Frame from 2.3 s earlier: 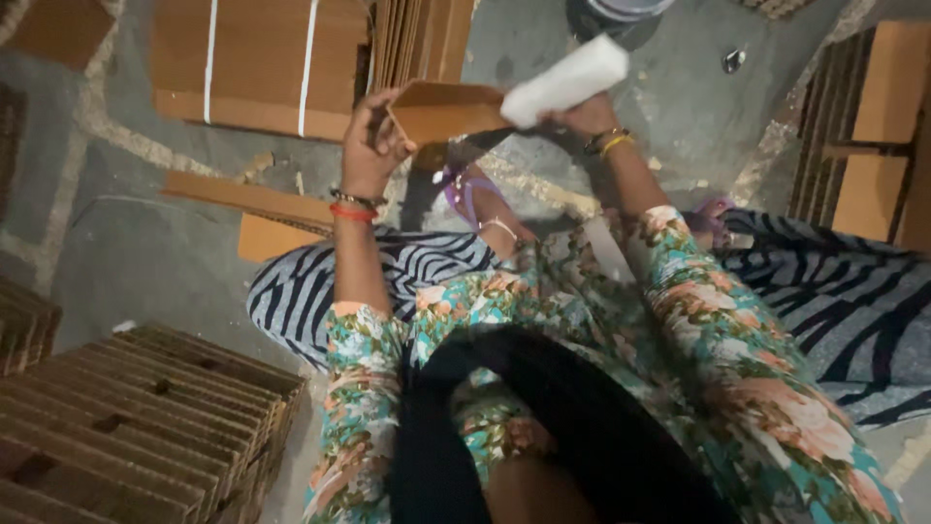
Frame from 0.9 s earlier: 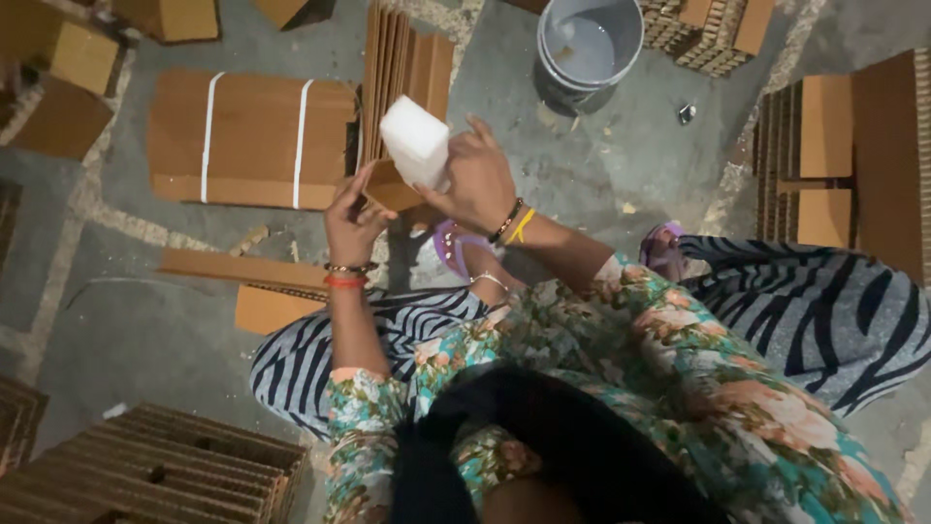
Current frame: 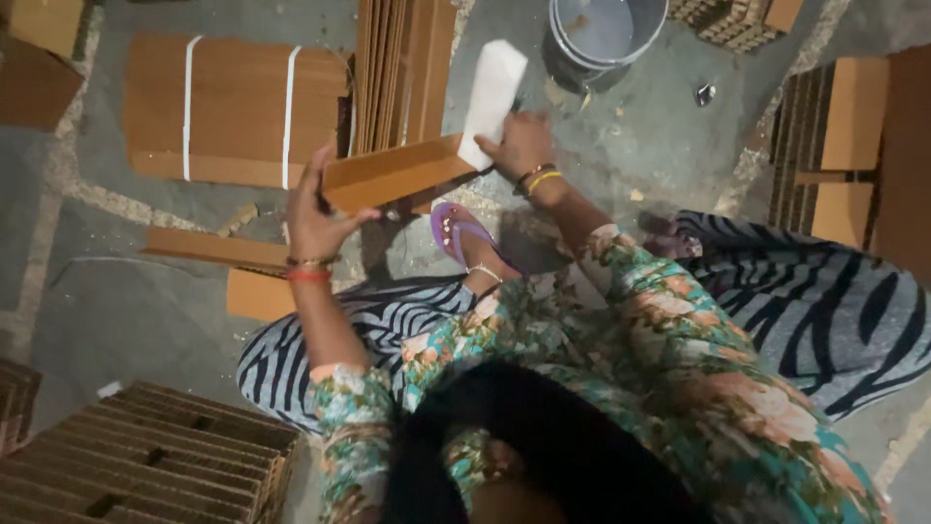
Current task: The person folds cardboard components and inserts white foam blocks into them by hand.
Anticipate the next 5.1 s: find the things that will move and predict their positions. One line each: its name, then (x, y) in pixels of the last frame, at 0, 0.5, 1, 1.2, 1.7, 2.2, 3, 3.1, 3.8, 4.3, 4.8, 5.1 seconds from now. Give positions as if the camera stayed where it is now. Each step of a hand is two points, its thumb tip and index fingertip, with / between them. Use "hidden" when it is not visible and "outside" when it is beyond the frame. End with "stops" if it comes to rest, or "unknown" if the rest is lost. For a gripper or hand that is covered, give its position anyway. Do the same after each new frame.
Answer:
white foam block: (492, 102) (514, 96) outside (603, 9) outside (636, 53) (487, 169) (485, 177) (495, 154) (463, 197) (493, 196) (494, 196)
brown cardboard angle strip: (400, 172) (397, 160) (406, 165) (406, 168) (410, 169) (406, 170) (372, 166) (374, 165) (383, 168) (366, 172) (378, 181) (377, 179)
left hand: (382, 215)/(325, 146) (368, 177)/(327, 141) (373, 173)/(324, 136) (378, 175)/(327, 135) (390, 197)/(329, 125) (387, 195)/(324, 133) (364, 189)/(304, 133) (365, 190)/(307, 134) (369, 190)/(300, 126) (345, 188)/(328, 138) (327, 183)/(312, 147) (313, 179)/(306, 145)
right hand: (477, 141)/(504, 134) (504, 130)/(516, 114) outside (595, 39)/(623, 3) (621, 3)/outside (656, 52)/(685, 39) (473, 166)/(473, 146) (470, 169)/(467, 150) (488, 159)/(474, 139) (461, 190)/(435, 191) (489, 186)/(479, 187) (491, 186)/(483, 185)

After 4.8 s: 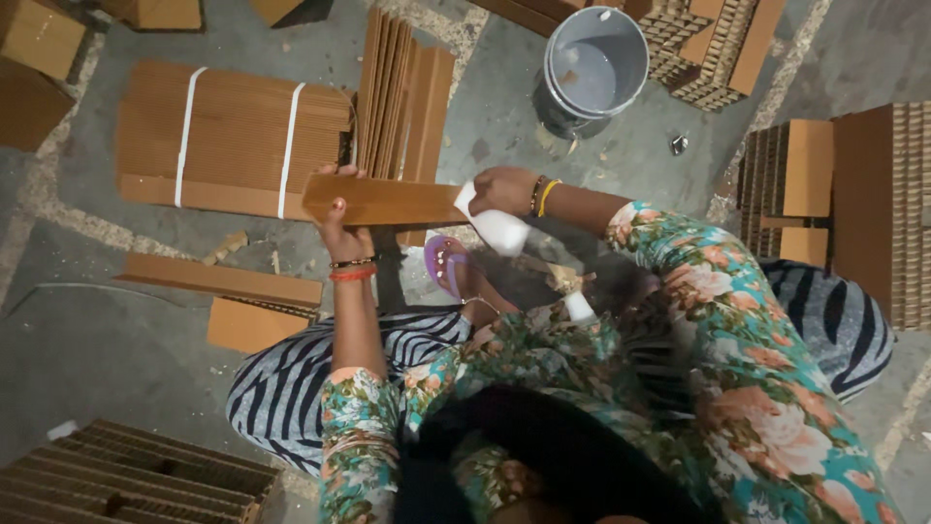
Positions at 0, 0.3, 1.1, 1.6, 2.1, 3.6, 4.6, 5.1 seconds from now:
white foam block: (492, 223) (490, 224) (460, 154) (468, 139) (487, 130) (634, 83) (630, 85) (614, 63)
brown cardboard angle strip: (390, 201) (384, 207) (324, 215) (313, 230) (305, 227) (446, 182) (582, 190) (579, 198)
left hand: (343, 200)/(328, 167) (328, 196)/(321, 166) (220, 226)/(252, 185) (194, 253)/(234, 199) (172, 263)/(210, 205) (411, 217)/(381, 192) (521, 248)/(505, 189) (409, 225)/(384, 207)
right hand: (487, 213)/(478, 214) (488, 214)/(479, 213) (438, 191)/(445, 166) (451, 169)/(483, 169) (468, 157)/(493, 137) (627, 81)/(625, 76) (616, 76)/(622, 74) (609, 74)/(630, 65)

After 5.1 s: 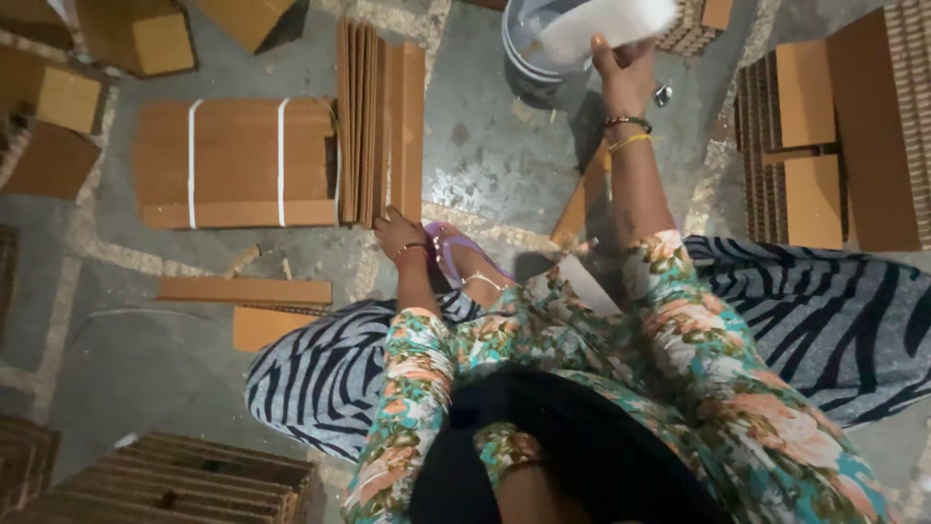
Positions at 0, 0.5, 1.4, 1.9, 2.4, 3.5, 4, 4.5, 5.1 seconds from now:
white foam block: (604, 26) (569, 26) (615, 34) (601, 36) (622, 38) (415, 205) (428, 211) (468, 192) (431, 202)
brown cardboard angle strip: (407, 134) (420, 132) (428, 182) (417, 186) (407, 177) (305, 195) (330, 191) (347, 196) (343, 195)
left hand: (417, 222)/(389, 207) (433, 211)/(409, 200) (426, 199)/(411, 188) (430, 202)/(385, 161) (396, 189)/(345, 153) (344, 199)/(280, 156) (324, 196)/(298, 184) (324, 193)/(274, 177) (358, 192)/(348, 155)
right hand: (599, 39)/(621, 25) (570, 51)/(599, 27) (584, 37)/(598, 40) (588, 56)/(602, 38) (634, 40)/(653, 23) (406, 197)/(381, 187) (426, 205)/(401, 197) (460, 189)/(438, 173) (422, 191)/(405, 170)

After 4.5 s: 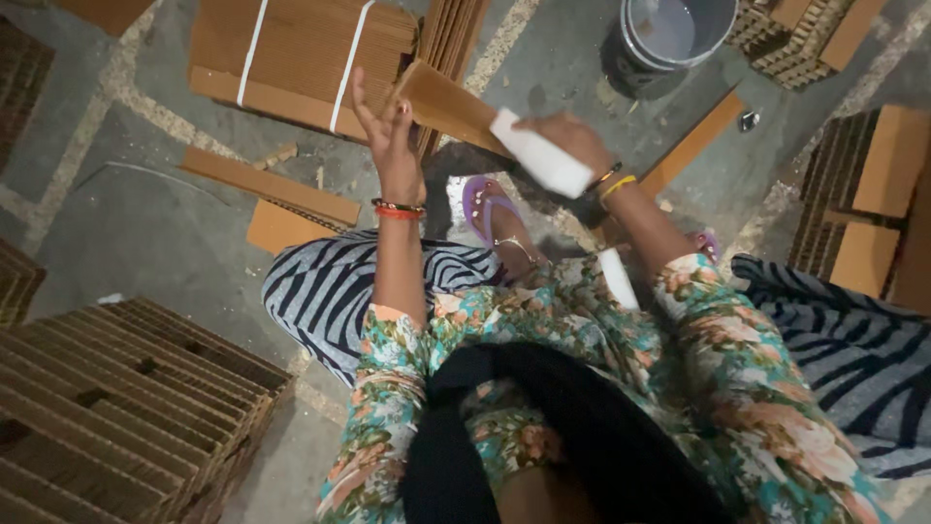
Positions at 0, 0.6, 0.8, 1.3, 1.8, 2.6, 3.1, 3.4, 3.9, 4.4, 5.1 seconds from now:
white foam block: (541, 154) (516, 146) (511, 159) (512, 168) (511, 173) (530, 164) (531, 95) (506, 103) (544, 120) (543, 99) (563, 125)
brown cardboard angle strip: (448, 108) (450, 105) (449, 106) (447, 106) (447, 121) (449, 126) (428, 110) (417, 101) (442, 107) (480, 118) (505, 119)
left hand: (408, 106)/(361, 73) (447, 113)/(444, 73) (430, 112)/(433, 68) (388, 106)/(456, 77) (394, 101)/(430, 89) (353, 111)/(392, 91) (383, 98)/(424, 79) (397, 104)/(423, 75) (388, 107)/(396, 79) (436, 125)/(442, 89) (481, 106)/(478, 71)
right hand: (535, 149)/(519, 125) (511, 133)/(502, 105) (504, 142)/(490, 113) (513, 155)/(473, 139) (512, 160)/(488, 149) (535, 156)/(521, 143) (522, 122)/(508, 98) (496, 119)/(484, 105) (517, 129)/(527, 125) (521, 127)/(529, 109) (530, 139)/(555, 92)

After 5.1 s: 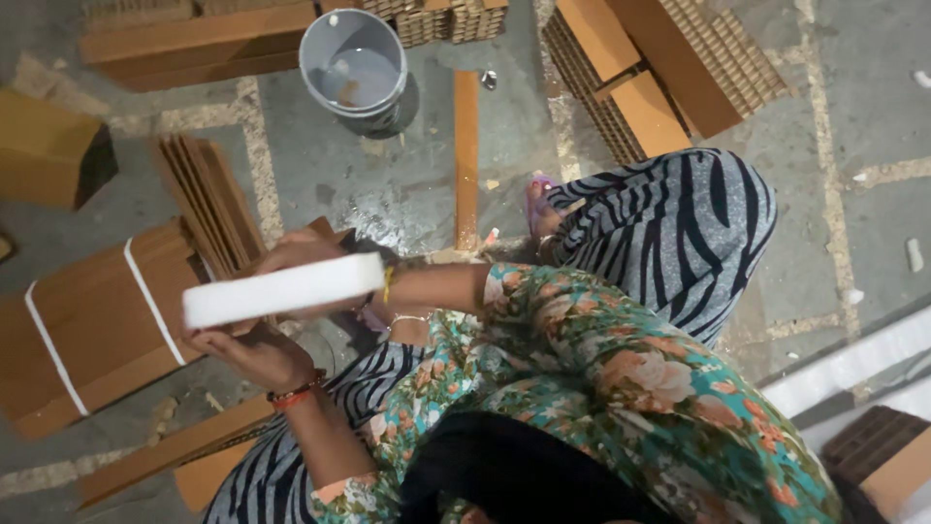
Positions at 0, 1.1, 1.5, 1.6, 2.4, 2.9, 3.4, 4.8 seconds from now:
white foam block: (284, 290) (256, 314) (283, 337) (292, 331) (357, 267) (301, 231) (301, 229) (252, 182)
brown cardboard angle strip: (240, 323) (194, 375) (230, 380) (228, 378) (247, 349) (214, 365) (223, 349) (246, 343)
left hand: (201, 344)/(186, 311) (147, 395)/(198, 354) (171, 380)/(228, 339) (170, 379)/(230, 347) (140, 399)/(185, 367) (109, 439)/(144, 394) (123, 428)/(144, 389) (154, 375)/(196, 342)
right hand: (270, 321)/(251, 279) (262, 331)/(237, 332) (282, 334)/(255, 352) (292, 324)/(266, 343) (352, 250)/(347, 250) (314, 271)/(319, 245) (312, 265)/(320, 235) (293, 197)/(281, 157)

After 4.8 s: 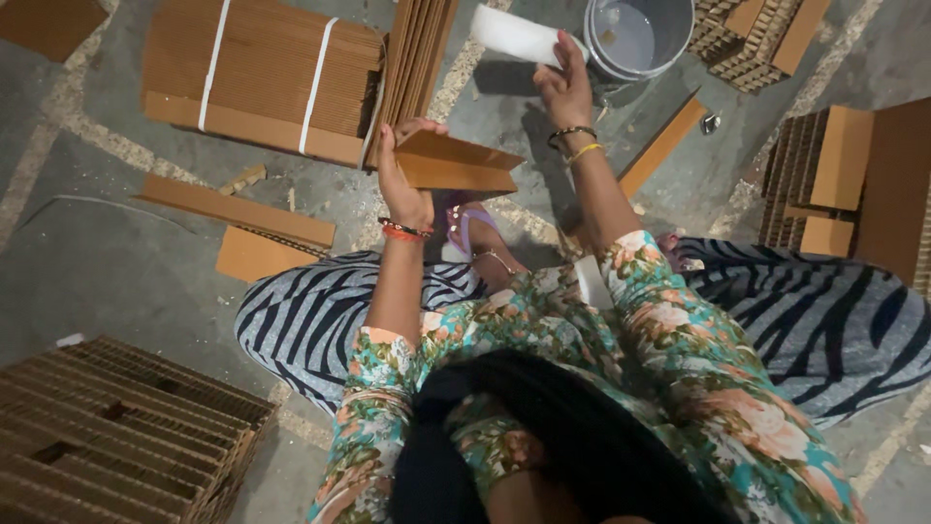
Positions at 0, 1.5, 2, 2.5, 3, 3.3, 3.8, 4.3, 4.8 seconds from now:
white foam block: (524, 38) (483, 74) stops
right hand: (538, 78)/(563, 36) (506, 127)/(518, 67) (512, 117)/(531, 60) (513, 101)/(515, 67) (512, 112)/(504, 80) (554, 87)/(520, 72) (514, 116)/(529, 76) (511, 124)/(532, 79) (526, 114)/(507, 80)

